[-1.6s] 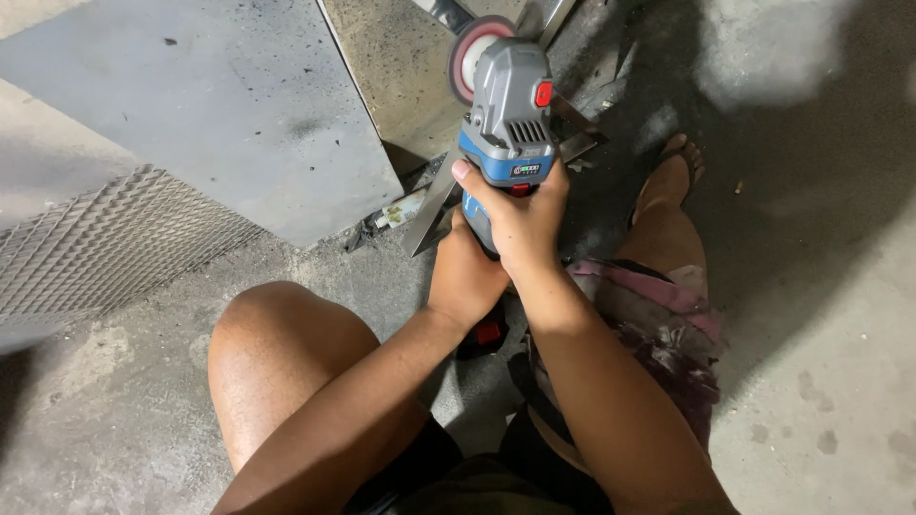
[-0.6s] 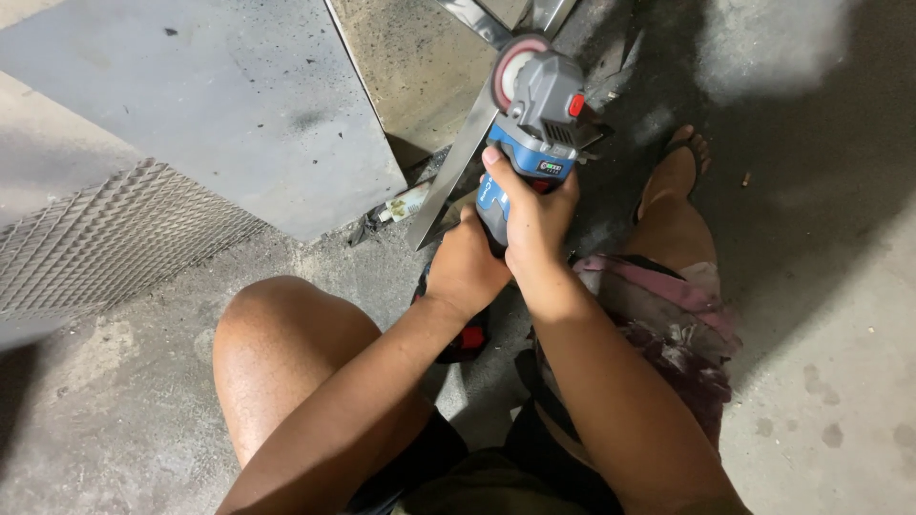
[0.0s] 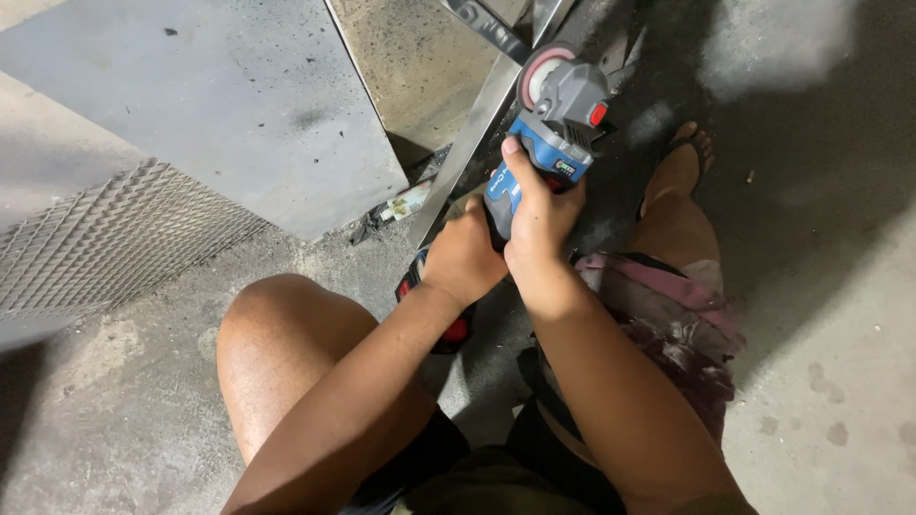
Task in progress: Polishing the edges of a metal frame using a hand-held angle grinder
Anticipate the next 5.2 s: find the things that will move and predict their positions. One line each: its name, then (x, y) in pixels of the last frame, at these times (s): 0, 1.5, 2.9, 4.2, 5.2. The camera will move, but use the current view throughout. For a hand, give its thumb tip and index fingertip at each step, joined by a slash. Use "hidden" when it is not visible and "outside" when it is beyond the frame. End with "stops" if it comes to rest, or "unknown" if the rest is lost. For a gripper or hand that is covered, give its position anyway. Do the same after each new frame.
blue and grey cordless angle grinder: (535, 154) (538, 158) (513, 152) (534, 155) (528, 149)
left hand: (508, 247)/(477, 206) (506, 246)/(477, 203) (528, 237)/(473, 200) (510, 243)/(477, 206) (517, 237)/(474, 198)
right hand: (511, 140)/(552, 137) (508, 141)/(551, 135) (463, 151)/(525, 122) (508, 139)/(551, 134) (486, 140)/(540, 120)

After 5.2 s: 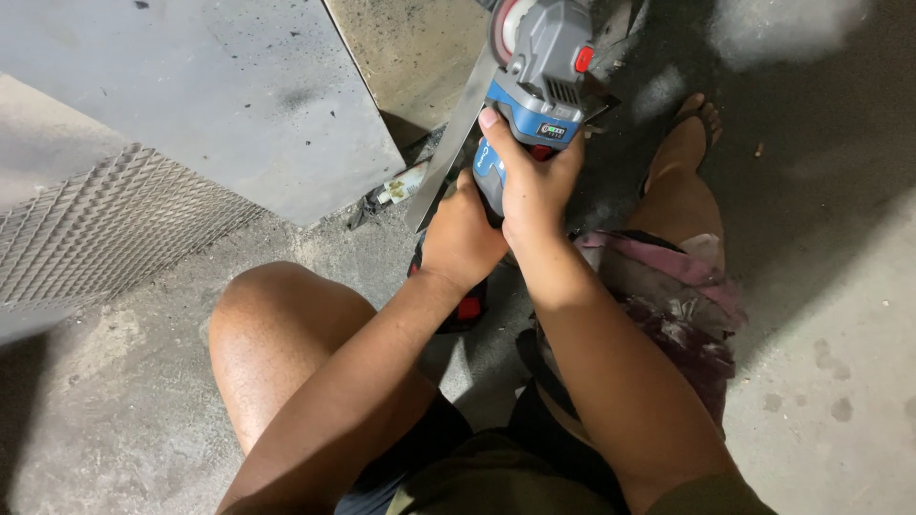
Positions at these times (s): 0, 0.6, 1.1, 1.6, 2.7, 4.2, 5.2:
right hand: (479, 116)/(535, 94) (503, 113)/(549, 109) (513, 115)/(547, 117) (469, 121)/(536, 98) (459, 131)/(522, 106) (500, 125)/(544, 121) (498, 119)/(547, 112)

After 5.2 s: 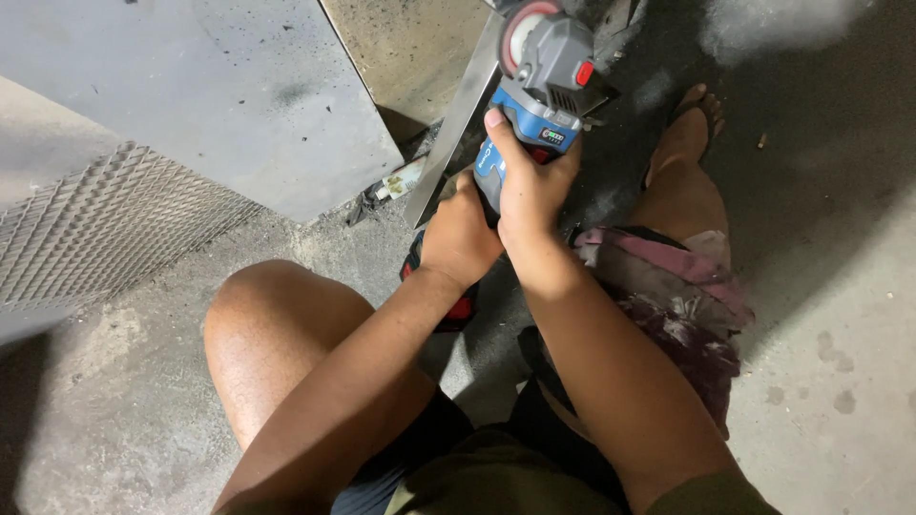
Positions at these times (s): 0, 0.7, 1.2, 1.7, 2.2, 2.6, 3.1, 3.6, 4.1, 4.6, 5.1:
blue and grey cordless angle grinder: (527, 127) (524, 126) (531, 122) (533, 122) (529, 123) (550, 132) (532, 125) (530, 123) (537, 124) stops
left hand: (505, 217)/(469, 179) (503, 213)/(470, 176) (503, 215)/(469, 181) (501, 215)/(468, 176) (501, 214)/(469, 181) (487, 219)/(472, 190) (501, 218)/(468, 172) stops
right hand: (495, 113)/(545, 106) (490, 106)/(545, 97) (504, 112)/(545, 94) (507, 114)/(546, 96) (498, 117)/(541, 91) (531, 121)/(555, 124) (506, 118)/(547, 97) (506, 116)/(547, 96) (512, 114)/(551, 97) stops

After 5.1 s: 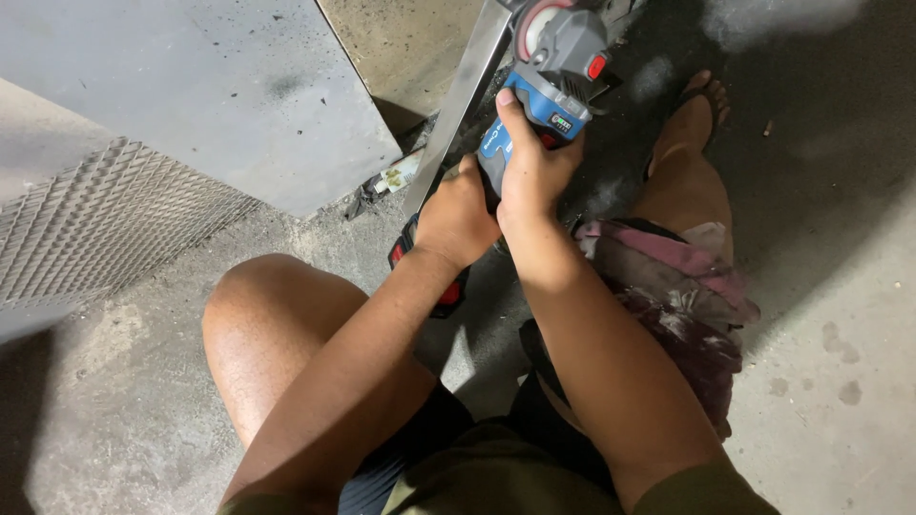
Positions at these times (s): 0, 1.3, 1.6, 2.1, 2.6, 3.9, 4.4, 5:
blue and grey cordless angle grinder: (537, 113) (543, 122) (532, 121) (527, 124) (529, 126) (518, 136) (530, 150) (536, 136)
left hand: (496, 207)/(467, 166) (495, 207)/(475, 168) (507, 204)/(475, 164) (505, 205)/(470, 167) (505, 205)/(471, 170) (517, 226)/(483, 189) (521, 229)/(496, 191) (520, 217)/(499, 181)
right hand: (510, 101)/(549, 87) (518, 110)/(537, 117) (495, 105)/(528, 103) (498, 107)/(534, 102) (497, 104)/(533, 105) (503, 102)/(515, 110) (498, 134)/(523, 127) (503, 122)/(532, 113)

